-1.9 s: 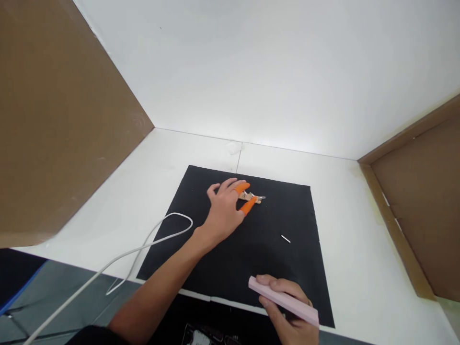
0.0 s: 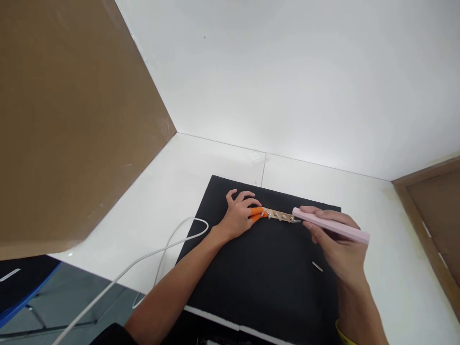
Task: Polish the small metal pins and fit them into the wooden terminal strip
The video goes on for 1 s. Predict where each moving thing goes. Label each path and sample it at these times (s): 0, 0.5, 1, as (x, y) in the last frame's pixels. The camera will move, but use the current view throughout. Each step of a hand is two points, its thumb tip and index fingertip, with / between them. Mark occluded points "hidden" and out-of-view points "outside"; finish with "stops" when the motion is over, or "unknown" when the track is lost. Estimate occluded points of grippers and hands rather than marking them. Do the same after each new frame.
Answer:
pink polishing stick: (331, 225) (331, 226) (348, 241)
right hand: (306, 219)/(316, 216) (308, 222)/(319, 219) (333, 237)/(340, 226)

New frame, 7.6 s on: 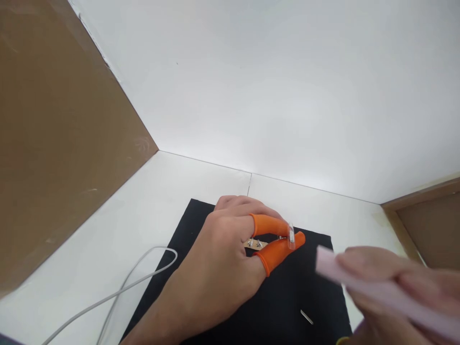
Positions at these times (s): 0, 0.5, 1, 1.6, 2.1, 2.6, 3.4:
pink polishing stick: hidden (399, 248) (405, 249) (403, 295) (403, 269) (404, 247) (398, 326)

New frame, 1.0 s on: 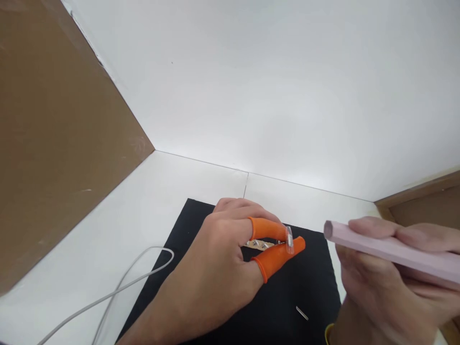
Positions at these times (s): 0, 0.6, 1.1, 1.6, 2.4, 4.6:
pink polishing stick: (399, 250) (397, 297) (398, 270) (398, 248) (392, 327) outside
small metal pin with clear tip: (290, 239) (286, 240) (288, 239) (289, 241) (288, 239) (285, 277)
left hand: (288, 245)/(294, 247) (289, 248)/(292, 249) (289, 249)/(292, 250) (288, 249)/(293, 246) (293, 246)/(294, 245) (291, 285)/(291, 289)
right hand: (342, 253)/(403, 228) (334, 282)/(372, 278) unknown

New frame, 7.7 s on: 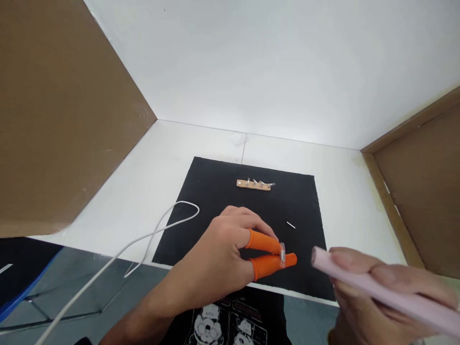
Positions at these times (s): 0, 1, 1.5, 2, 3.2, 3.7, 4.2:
pink polishing stick: hidden (389, 277) (382, 296) (345, 332) (385, 289) (352, 325) hidden

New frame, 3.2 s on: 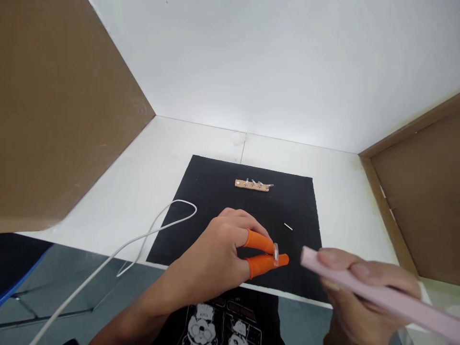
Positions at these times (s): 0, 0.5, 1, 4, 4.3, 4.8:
pink polishing stick: (385, 294) (350, 330) hidden hidden (374, 304) (339, 318)
right hand: (332, 281)/(352, 279) (319, 311)/(337, 308) unknown

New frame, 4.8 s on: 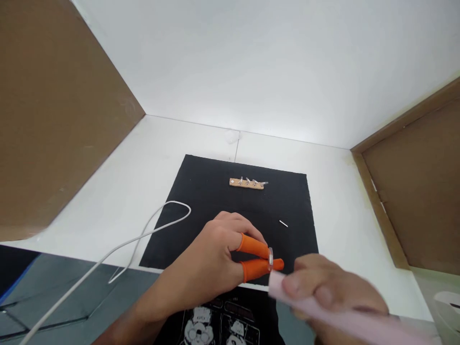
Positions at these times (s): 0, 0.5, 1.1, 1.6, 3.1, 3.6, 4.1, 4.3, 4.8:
pink polishing stick: (330, 315) (294, 333) (352, 319) (354, 296) (362, 289) (353, 286) (333, 293) (343, 251) (343, 259)
small metal pin with clear tip: (271, 259) (271, 260) (272, 260) (270, 256) (271, 253) (270, 250) (265, 243) (266, 243) (264, 238)
left hand: (271, 266)/(272, 268) (271, 269)/(272, 270) (277, 271)/(273, 270) (271, 266)/(272, 265) (275, 266)/(273, 262) (272, 261)/(272, 258) (266, 251)/(267, 250) (268, 252)/(268, 246) (268, 248)/(266, 246)

